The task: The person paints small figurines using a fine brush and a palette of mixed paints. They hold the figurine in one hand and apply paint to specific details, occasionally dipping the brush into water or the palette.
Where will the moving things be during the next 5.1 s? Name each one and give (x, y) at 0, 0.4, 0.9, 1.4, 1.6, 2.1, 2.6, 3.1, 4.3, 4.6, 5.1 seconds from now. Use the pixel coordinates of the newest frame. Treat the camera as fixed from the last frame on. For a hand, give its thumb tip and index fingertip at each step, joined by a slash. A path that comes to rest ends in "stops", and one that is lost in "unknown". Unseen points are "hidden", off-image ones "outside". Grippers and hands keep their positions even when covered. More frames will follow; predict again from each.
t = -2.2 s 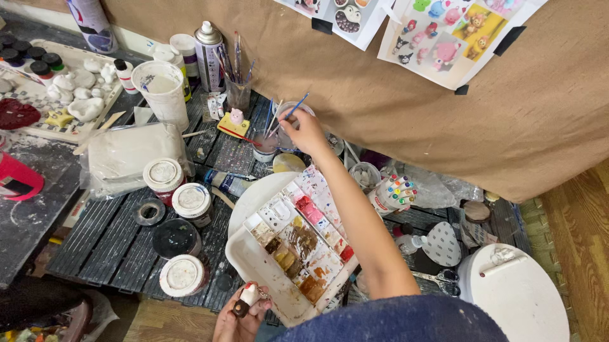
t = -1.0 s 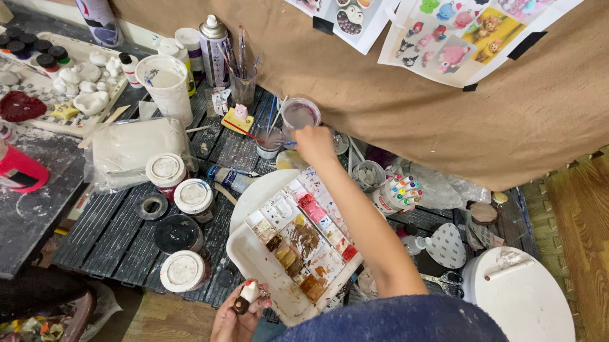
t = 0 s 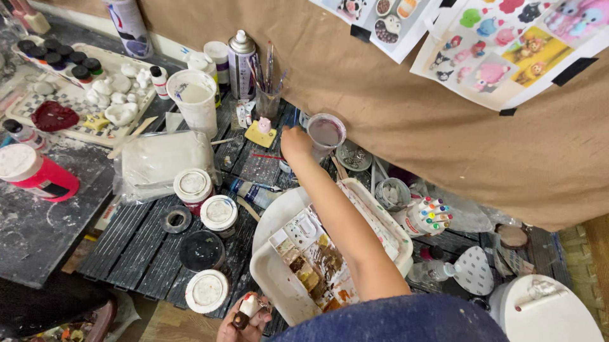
small brown and white figurine: (246, 310) (246, 310) (249, 307) (244, 310) (262, 309) (289, 329) (226, 312) (268, 318) (276, 319) (293, 318) (299, 319)
blue paintbrush: (295, 122) (280, 130) stops
pale wooden paintbrush: (295, 117) (295, 114) (295, 119) (316, 149) (386, 217) (394, 328) (392, 304) (398, 272) (386, 257) (394, 259) outside
left hand: (227, 321)/(253, 293) (227, 317)/(251, 292) (231, 314)/(254, 291) (226, 326)/(250, 296) (243, 318)/(268, 297) (269, 334)/(297, 313) (208, 327)/(235, 297) (254, 327)/(275, 304) (260, 329)/(280, 304) (278, 325)/(301, 305) (285, 325)/(307, 305)
right hand: (288, 133)/(289, 133) (286, 129)/(284, 128) (293, 127)/(291, 121) (303, 151)/(310, 148) (374, 210)/(373, 212) (379, 316)/(378, 316) (369, 291)/(370, 287) (377, 262)/(377, 260) (367, 252)/(367, 252) (369, 253)/(368, 249) (359, 337)/(359, 333)

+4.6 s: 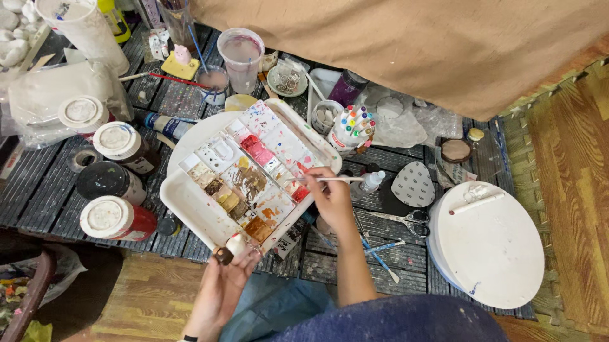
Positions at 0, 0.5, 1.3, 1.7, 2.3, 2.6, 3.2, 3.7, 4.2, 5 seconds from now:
small brown and white figurine: (230, 249) (236, 249) (237, 250) (238, 249) (242, 251) stops
pale wooden paintbrush: (328, 180) (312, 266) (298, 273) (299, 276) (306, 272) (307, 270) stops
left hand: (212, 256)/(241, 237) (218, 255)/(245, 235) (219, 255)/(246, 236) (221, 254)/(249, 238) (223, 260)/(252, 238) stops
right hand: (308, 178)/(307, 175) (292, 256)/(291, 252) (274, 261)/(279, 258) (274, 262)/(278, 260) (282, 259)/(284, 257) (284, 259)/(286, 256) stops

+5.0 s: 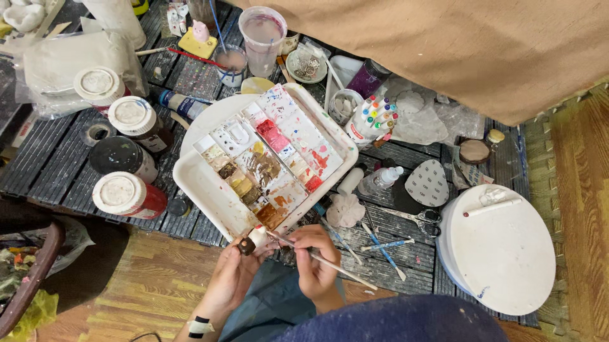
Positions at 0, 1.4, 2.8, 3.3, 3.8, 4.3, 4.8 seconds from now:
left hand: (235, 247)/(265, 227) (235, 247)/(265, 228) (247, 254)/(263, 225) (243, 249)/(262, 225) (237, 246)/(260, 223) (233, 240)/(262, 228) (230, 235)/(260, 223)

